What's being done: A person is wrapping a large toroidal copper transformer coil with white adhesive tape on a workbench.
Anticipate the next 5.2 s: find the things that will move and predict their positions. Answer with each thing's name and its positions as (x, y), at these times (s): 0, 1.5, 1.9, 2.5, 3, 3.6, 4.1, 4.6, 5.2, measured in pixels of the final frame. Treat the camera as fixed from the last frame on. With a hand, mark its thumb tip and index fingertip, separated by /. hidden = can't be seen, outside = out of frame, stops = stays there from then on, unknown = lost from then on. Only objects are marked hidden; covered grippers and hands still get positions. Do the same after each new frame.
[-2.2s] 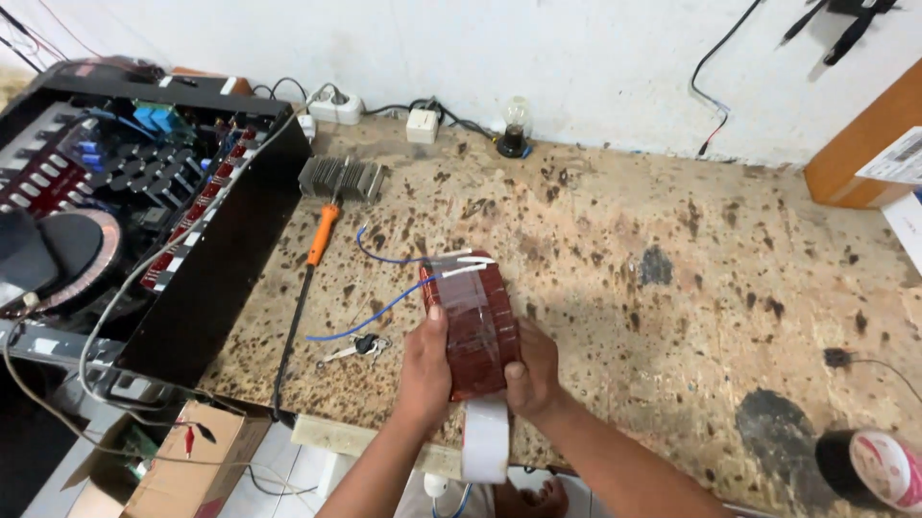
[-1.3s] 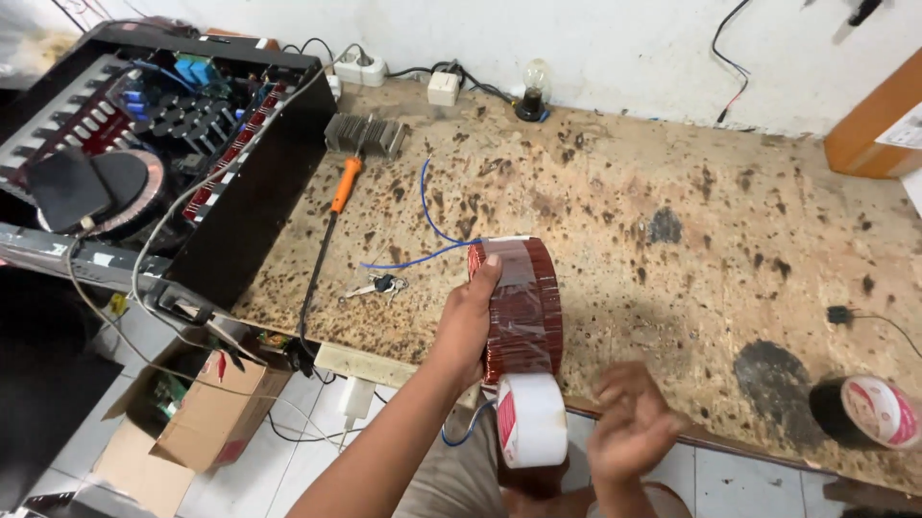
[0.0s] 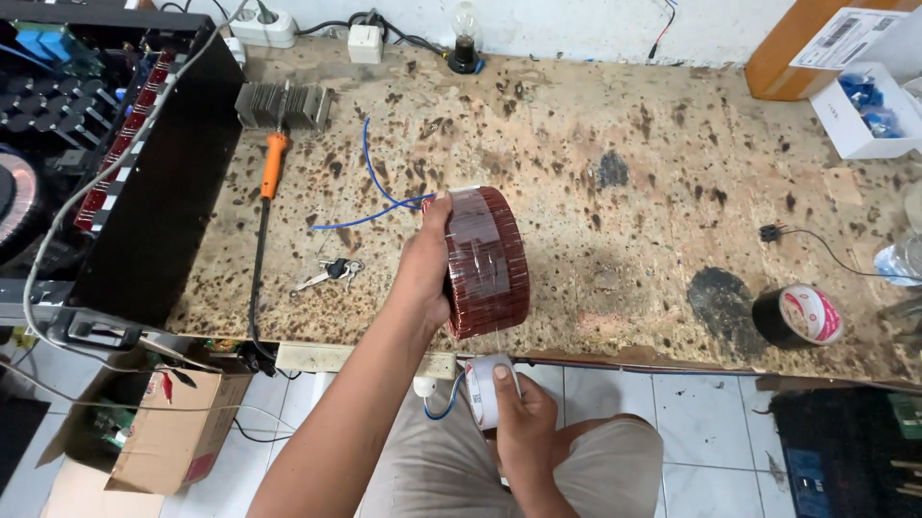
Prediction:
toroidal copper transformer coil: (481, 260) (474, 259) (470, 283) (476, 288) (470, 261) (466, 236) (469, 248) (468, 255) (464, 257)
white adhesive tape roll: (491, 391) (484, 377) (482, 400) (498, 449) (477, 391) (477, 359) (516, 333) (484, 388) (477, 391)
left hand: (448, 198)/(475, 221) (441, 224)/(477, 248) (445, 238)/(477, 254) (445, 228)/(471, 249) (434, 185)/(458, 213) (431, 159)/(449, 183) (430, 168)/(462, 200) (427, 174)/(455, 209) (399, 184)/(430, 230)
right hand: (502, 371)/(515, 415) (515, 287)/(487, 245) (553, 340)/(521, 342) (505, 433)/(492, 449) (487, 359)/(471, 412) (484, 331)/(460, 354) (556, 314)/(534, 330) (495, 370)/(505, 399) (531, 262)/(498, 243)

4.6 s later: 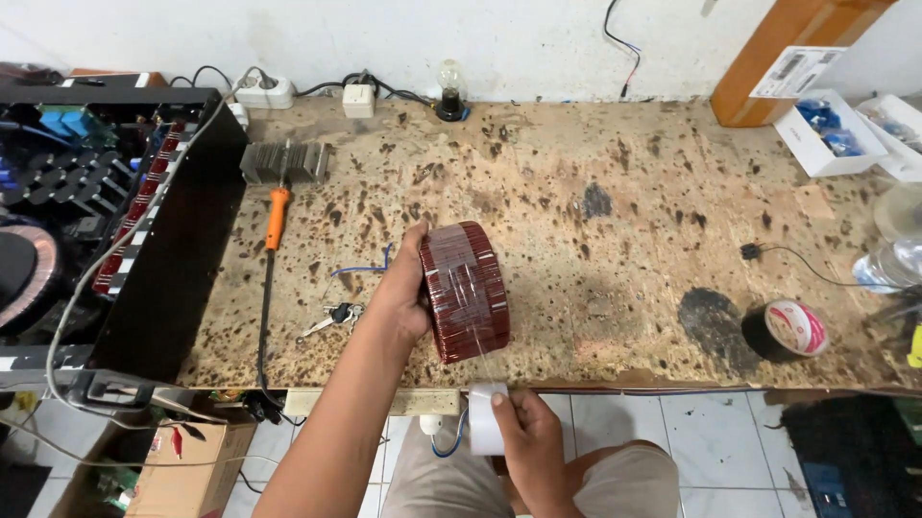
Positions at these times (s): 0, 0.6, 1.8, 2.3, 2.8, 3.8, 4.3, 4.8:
toroidal copper transformer coil: (465, 291) (462, 292) (471, 328) (465, 304) (467, 302) (470, 299) (459, 273) (457, 274)
white adhesive tape roll: (487, 419) (480, 421) (488, 436) (481, 387) (498, 466) (492, 476) (480, 400) (490, 400)
left hand: (424, 217)/(451, 249) (398, 228)/(429, 269) (450, 279)/(472, 297) (438, 243)/(459, 259) (430, 238)/(458, 254) (432, 234)/(459, 255) (419, 207)/(441, 219) (448, 341)/(433, 270)
right hand: (497, 399)/(508, 428) (524, 294)/(493, 277) (578, 349)/(549, 348) (473, 423)/(477, 407) (490, 451)/(478, 463) (498, 451)/(489, 486) (481, 375)/(478, 415) (493, 375)/(487, 412)

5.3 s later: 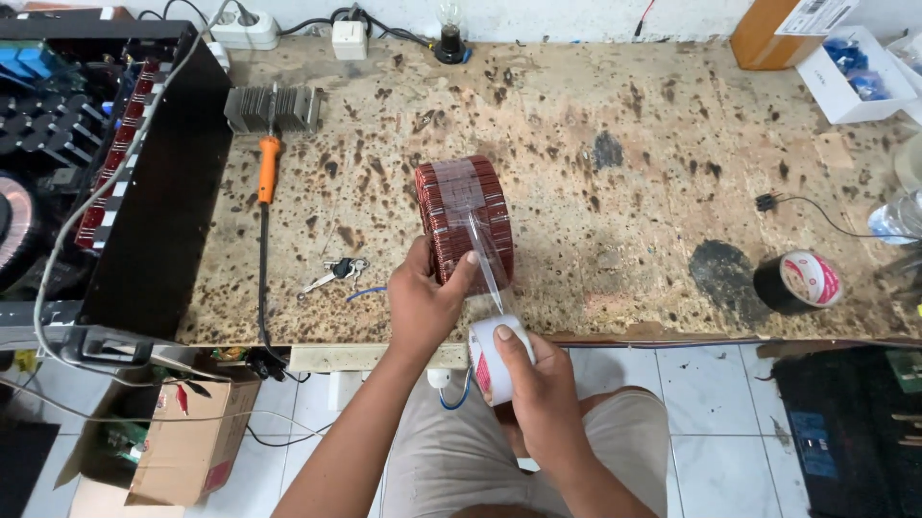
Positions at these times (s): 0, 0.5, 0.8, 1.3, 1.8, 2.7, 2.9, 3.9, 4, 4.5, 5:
toroidal copper transformer coil: (465, 224) (465, 222) (467, 232) (464, 231) (459, 215) (462, 201) (463, 205) (457, 185) (458, 184) (452, 178) (456, 185)
white adhesive tape roll: (498, 360) (500, 355) (498, 366) (498, 370) (479, 339) (471, 294) (483, 285) (467, 280) stops
left hand: (471, 255)/(455, 251) (474, 255)/(454, 252) (435, 253)/(443, 277) (448, 180)/(444, 209) (436, 157)/(441, 189) (432, 131)/(438, 145) (449, 123)/(478, 198) (438, 118)/(450, 138) (436, 114)/(451, 134) (476, 153)/(458, 178) (438, 128)/(448, 183)
right hand: (502, 329)/(493, 369) (504, 327)/(496, 361) (502, 331)/(493, 367) (501, 338)/(484, 363) (478, 310)/(462, 337) (471, 267)/(473, 300) (493, 267)/(487, 302) (467, 248)/(452, 287) (464, 241)/(451, 279) (464, 236)/(451, 269) (463, 239)/(455, 271)

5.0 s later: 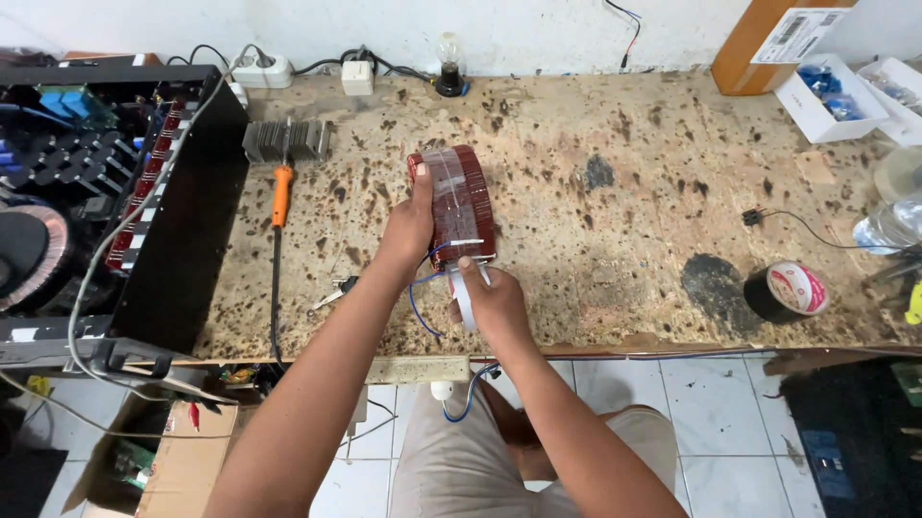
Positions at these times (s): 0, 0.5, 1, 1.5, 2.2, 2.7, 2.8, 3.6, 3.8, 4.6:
toroidal copper transformer coil: (454, 207) (450, 208) (448, 205) (452, 220) (473, 285) (471, 292) (471, 292) (482, 312) (481, 318) (488, 291)
white adhesive tape roll: (468, 295) (471, 297) (470, 297) (475, 315) (490, 377) (492, 382) (488, 378) (489, 373) (489, 378) (511, 365)
left hand: (436, 157)/(448, 206) (440, 287)/(413, 260) (444, 221)/(450, 218) (451, 226)/(451, 217) (439, 264)/(437, 309) (345, 334)/(406, 338) (311, 374)/(346, 363) (527, 260)/(493, 265) (531, 263)/(486, 275) (513, 241)/(482, 254)
right hand: (463, 258)/(456, 289) (469, 276)/(483, 277) (505, 212)/(478, 211) (472, 182)/(457, 190) (554, 365)/(533, 362) (496, 401)/(488, 392) (493, 393)/(487, 391) (488, 387)/(486, 406) (491, 392)/(482, 406) (518, 386)/(515, 412)

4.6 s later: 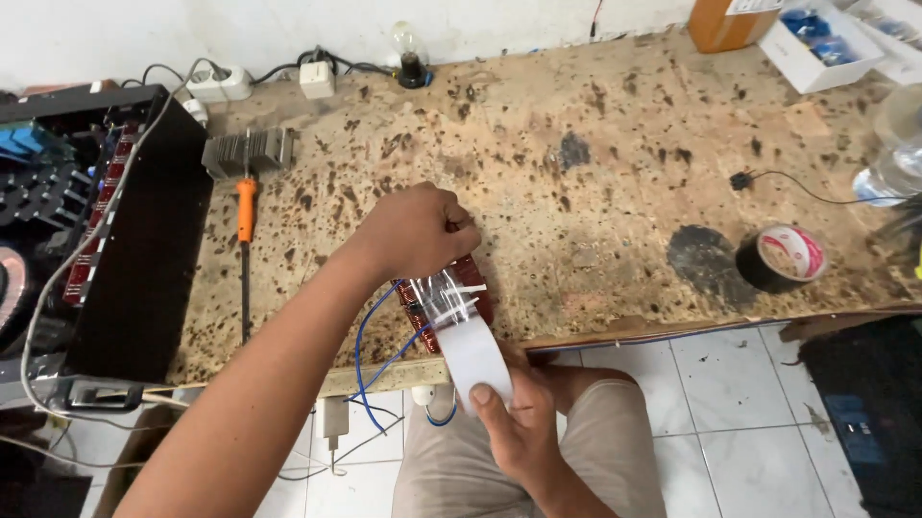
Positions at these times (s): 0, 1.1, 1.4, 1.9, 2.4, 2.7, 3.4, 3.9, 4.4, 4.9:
toroidal copper transformer coil: (444, 288) (415, 246) (413, 236) (416, 233) (415, 225) (414, 229) (391, 209) (403, 210) (403, 202) (388, 181)
white adhesive tape roll: (474, 364) (454, 354) (446, 337) (450, 339) (447, 322) (450, 325) (432, 302) (432, 302) (438, 295) (419, 274)
left hand: (469, 232)/(438, 248) (438, 189)/(410, 196) (407, 142)/(417, 140) (406, 292)/(372, 267) (400, 225)/(400, 242) (408, 219)/(410, 235) (388, 149)/(386, 194) (378, 203)/(396, 221) (426, 235)/(407, 239) (395, 172)/(395, 197)
right hand: (479, 387)/(484, 413) (453, 320)/(437, 354) (441, 297)/(424, 312) (441, 295)/(431, 332) (437, 292)/(433, 326) (440, 294)/(431, 327) (427, 267)/(420, 293) (424, 266)/(416, 293) (428, 268)/(431, 294) (405, 249)/(406, 276)

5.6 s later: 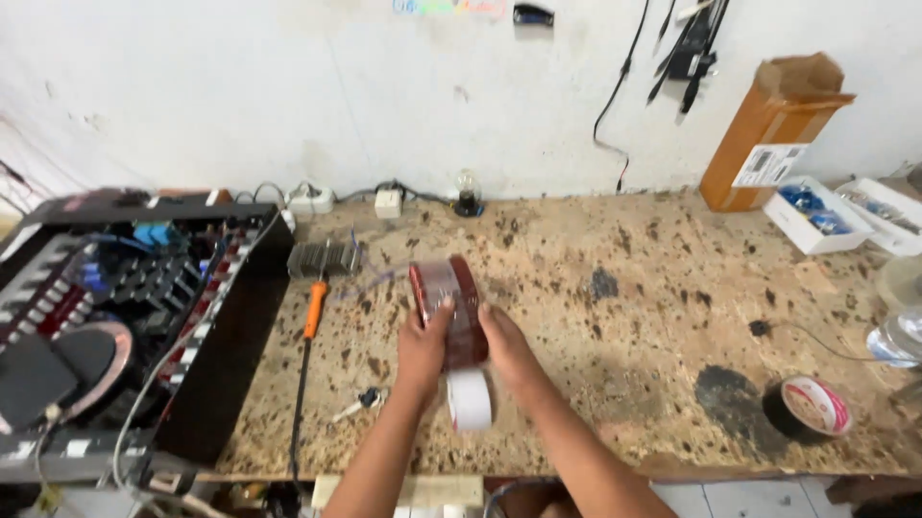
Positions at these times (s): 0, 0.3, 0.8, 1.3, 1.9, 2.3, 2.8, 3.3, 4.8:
toroidal copper transformer coil: (448, 311) (469, 374) (473, 386) (468, 373) (465, 335) (462, 345) (459, 339) (485, 405) (476, 358)
white adhesive tape roll: (468, 399) (495, 468) (489, 483) (499, 509) (478, 441) (477, 440) (477, 434) outside (494, 483)
left hand: (463, 297)/(454, 318) (451, 347)/(469, 363) (458, 354)/(467, 374) (456, 328)/(463, 342) (448, 273)/(458, 291) (456, 311)/(432, 331) (450, 338)/(466, 334) (466, 378)/(486, 406) (439, 399)/(421, 410)
right hand: (463, 291)/(450, 296) (510, 354)/(473, 374) (497, 508)/(479, 513) (500, 488)/outside (476, 412)/(466, 433) (459, 408)/(463, 440) (481, 356)/(463, 333) (521, 399)/(492, 402) (482, 419)/(475, 445)

